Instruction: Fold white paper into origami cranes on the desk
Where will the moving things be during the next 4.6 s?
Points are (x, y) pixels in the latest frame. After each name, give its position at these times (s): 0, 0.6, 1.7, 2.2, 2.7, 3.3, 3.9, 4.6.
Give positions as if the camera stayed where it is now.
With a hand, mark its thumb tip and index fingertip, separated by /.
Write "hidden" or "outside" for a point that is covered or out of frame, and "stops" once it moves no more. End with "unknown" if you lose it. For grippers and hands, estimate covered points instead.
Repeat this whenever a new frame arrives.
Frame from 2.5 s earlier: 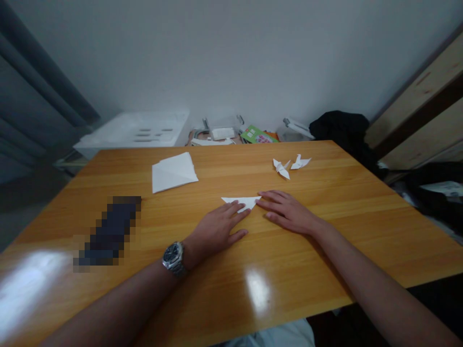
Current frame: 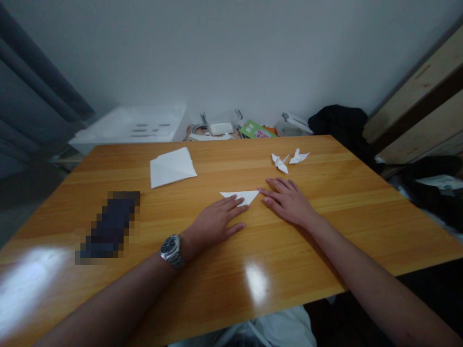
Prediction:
left hand: (245, 227)/(249, 208) (242, 232)/(247, 210) (240, 218)/(242, 203) (241, 217)/(240, 202) (238, 213)/(239, 201) stops
right hand: (266, 200)/(260, 191) (259, 218)/(248, 201) (258, 223)/(249, 214) (254, 207)/(244, 200) (248, 208)/(242, 206) (249, 210)/(243, 208) (250, 210)/(244, 209) (251, 204)/(246, 203)

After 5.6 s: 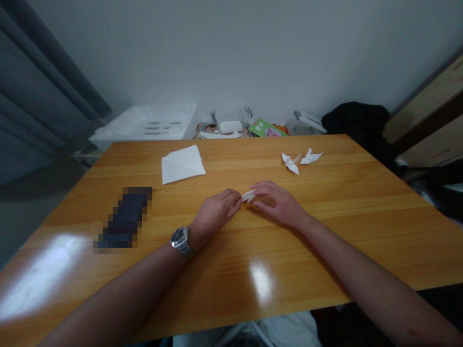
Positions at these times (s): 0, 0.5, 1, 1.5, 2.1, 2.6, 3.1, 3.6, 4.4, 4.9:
partly folded white paper: (247, 197) (250, 196) (249, 195) (250, 194) (244, 200) (240, 209) (242, 209) (246, 206) stops
left hand: (241, 202)/(241, 203) (242, 202)/(242, 202) (242, 200)/(240, 204) (245, 203)/(246, 197) (240, 200)/(242, 198) (237, 200)/(237, 202) (238, 201)/(245, 200) (245, 198)/(249, 194) (244, 195)/(242, 194) (243, 194)/(239, 189)
right hand: (255, 205)/(252, 197) (255, 202)/(249, 200) (257, 201)/(251, 197) (253, 206)/(247, 202) (252, 208)/(249, 207) (252, 209)/(249, 210) (256, 207)/(249, 207) (260, 205)/(249, 203) (259, 207)/(248, 207) (265, 200)/(257, 204)

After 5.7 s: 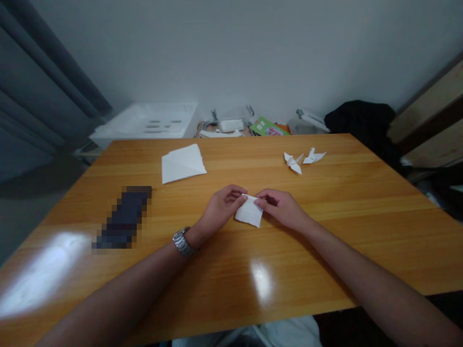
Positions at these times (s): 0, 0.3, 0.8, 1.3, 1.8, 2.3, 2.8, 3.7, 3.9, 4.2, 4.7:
partly folded white paper: (250, 210) (253, 211) (255, 211) (256, 216) (258, 217) (256, 216) (256, 215) (253, 218) (254, 215) (255, 207) (248, 207)
left hand: (248, 197)/(246, 195) (247, 197)/(245, 200) (247, 199)/(245, 202) (250, 203)/(248, 207) (251, 205)/(248, 210) (249, 202)/(246, 207) (247, 202)/(249, 202) (248, 203)/(246, 208) (247, 202)/(246, 207) (248, 200)/(246, 202) (245, 196)/(243, 200)
right hand: (256, 202)/(254, 204) (257, 201)/(255, 204) (258, 199)/(257, 204) (257, 202)/(255, 207) (253, 206)/(253, 209) (257, 201)/(257, 208) (257, 200)/(257, 207) (258, 204)/(256, 209) (258, 202)/(257, 208) (262, 194)/(260, 202) (258, 200)/(257, 205)

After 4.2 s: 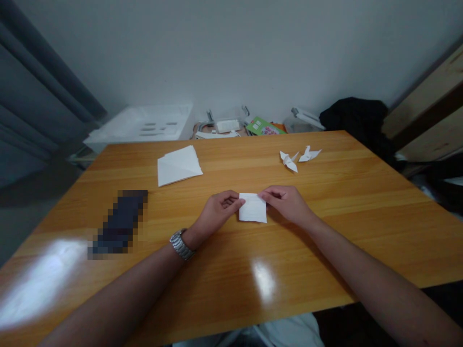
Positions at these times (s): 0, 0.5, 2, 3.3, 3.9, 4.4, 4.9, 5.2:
left hand: (245, 200)/(243, 202) (242, 196)/(240, 200) (243, 199)/(241, 210) (253, 223)/(256, 203) (249, 226)/(257, 207) (249, 220)/(253, 211) (246, 216)/(251, 210) (250, 222)/(253, 209)
right hand: (258, 194)/(258, 201) (255, 199)/(255, 205) (258, 191)/(259, 194) (258, 207)/(249, 191) (263, 203)/(252, 188) (266, 212)/(255, 199) (264, 216)/(254, 205) (262, 207)/(258, 207)

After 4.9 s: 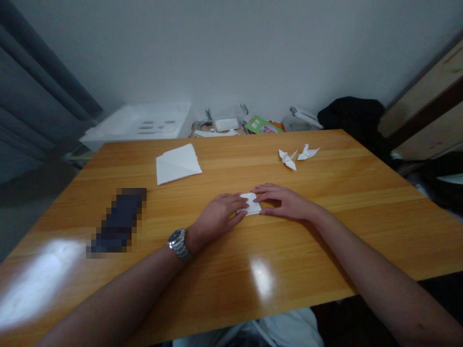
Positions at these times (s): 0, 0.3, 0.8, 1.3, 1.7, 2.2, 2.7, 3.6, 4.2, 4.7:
left hand: (245, 214)/(250, 208) (249, 220)/(253, 207) (252, 233)/(257, 213) (254, 232)/(257, 214) (254, 231)/(260, 212) (253, 230)/(259, 213) (254, 229)/(260, 213) (251, 221)/(259, 212) (252, 225)/(260, 216) (252, 226)/(259, 216)
right hand: (263, 214)/(254, 203) (262, 205)/(257, 205) (262, 200)/(260, 203) (259, 197)/(258, 196) stops

